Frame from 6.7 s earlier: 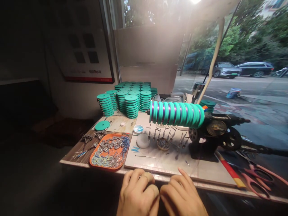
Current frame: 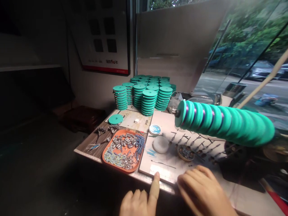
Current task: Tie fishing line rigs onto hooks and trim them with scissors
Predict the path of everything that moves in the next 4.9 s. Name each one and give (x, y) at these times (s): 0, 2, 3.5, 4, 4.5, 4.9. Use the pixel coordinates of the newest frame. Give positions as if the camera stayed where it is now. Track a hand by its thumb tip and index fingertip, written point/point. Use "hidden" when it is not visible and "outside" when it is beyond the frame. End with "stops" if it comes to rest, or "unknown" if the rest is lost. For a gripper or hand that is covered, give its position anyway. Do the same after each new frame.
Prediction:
pink fishing line: hidden (208, 193) (213, 202) (213, 204) (204, 198) (199, 204)
fishing rig with metal sinker: hidden (215, 169) (222, 172) (220, 170) (209, 169) (208, 171)
right hand: (182, 181)/(180, 189) (219, 194)/(214, 202) (218, 203)/(222, 215) (216, 204)/outside (210, 207)/(199, 200) (203, 208)/(201, 213)

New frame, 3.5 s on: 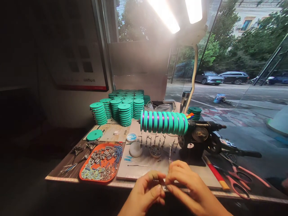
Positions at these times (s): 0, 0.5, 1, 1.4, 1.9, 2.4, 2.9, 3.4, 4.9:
pink fishing line: (166, 185) (165, 186) (163, 185) (160, 191) (161, 198) (164, 199) (188, 207) (169, 195) (178, 197)
fishing rig with metal sinker: (171, 161) (169, 160) (166, 162) (166, 164) (168, 168) (168, 168) (179, 172) (166, 165) (172, 169)
left hand: (163, 186)/(164, 178) (167, 189)/(164, 199) (163, 192)/(166, 200) (163, 198)/(167, 209) (164, 204)/(167, 213) (167, 210)/outside outside (166, 200)/(165, 211) (178, 208)/outside
right hand: (169, 184)/(170, 192) (167, 185)/(169, 193) (166, 190)/(163, 189) (159, 192)/(162, 199) (161, 197)/(161, 200) (191, 205)/(191, 206) unknown

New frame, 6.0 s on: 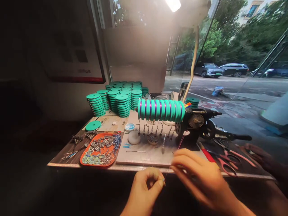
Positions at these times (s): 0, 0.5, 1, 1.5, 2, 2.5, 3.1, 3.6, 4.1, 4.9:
pink fishing line: (167, 173) (177, 174) (182, 172) (184, 173) (185, 168) (183, 143) (171, 167) (175, 170) (174, 171) (164, 169)
fishing rig with metal sinker: (163, 150) (169, 153) (174, 154) (177, 154) (177, 154) (170, 149) (170, 140) (169, 149) (173, 151) (157, 148)
left hand: (165, 179)/(164, 187) (180, 186)/(174, 191) (181, 183)/(178, 191) (183, 188)/(182, 190) (186, 183)/(182, 187) (174, 173)/(171, 178) (167, 174)/(176, 175) (176, 181)/(170, 183) (167, 180)/(171, 185) (161, 173)/(154, 174)
right hand: (170, 168)/(168, 173) (177, 187)/(176, 197) (187, 194)/(183, 203) (208, 196)/(201, 199) (195, 200)/(189, 206) (165, 165)/(169, 173) (161, 154)/(165, 159) (182, 200)/(172, 194) unknown

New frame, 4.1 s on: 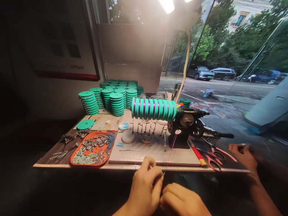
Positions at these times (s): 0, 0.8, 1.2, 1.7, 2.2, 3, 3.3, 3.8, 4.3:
pink fishing line: (166, 167) (156, 165) (164, 150) (152, 169) (152, 168) (154, 166) (162, 149) (149, 167) (144, 164)
fishing rig with metal sinker: (165, 148) (150, 146) (151, 145) (150, 146) (152, 146) (156, 148) (154, 146) (154, 146) hidden
left hand: (158, 176)/(162, 181) (153, 170)/(147, 171) (148, 173)/(154, 175) (151, 172)/(146, 173) (147, 172)/(152, 175) (152, 173)/(148, 175) (144, 171)/(151, 173) (148, 169)/(144, 171) (140, 170)/(148, 167)

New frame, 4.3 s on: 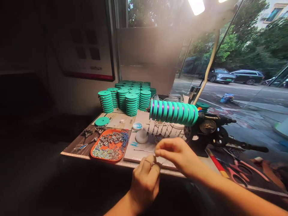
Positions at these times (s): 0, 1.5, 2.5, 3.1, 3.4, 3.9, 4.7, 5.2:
pink fishing line: (161, 164) (168, 168) (176, 169) (180, 168) (181, 168) (179, 174) (182, 172) (181, 178)
fishing rig with metal sinker: hidden (169, 147) (171, 149) (178, 150) (178, 150) (175, 150) (176, 153) (176, 153)
left hand: (156, 169)/(164, 167) (168, 172)/(163, 173) (170, 177)/(170, 184) (175, 178)/(176, 185) (178, 179)/(179, 186) (175, 179)/(180, 185) (182, 178)/(174, 185) (184, 184)/(177, 186)
right hand: (153, 157)/(154, 162) (173, 180)/(165, 176) (171, 200)/(176, 211) (181, 180)/(179, 184) (178, 177)/(177, 180) (178, 175)/(179, 179) (181, 181)/(181, 191) (179, 182)/(180, 185)

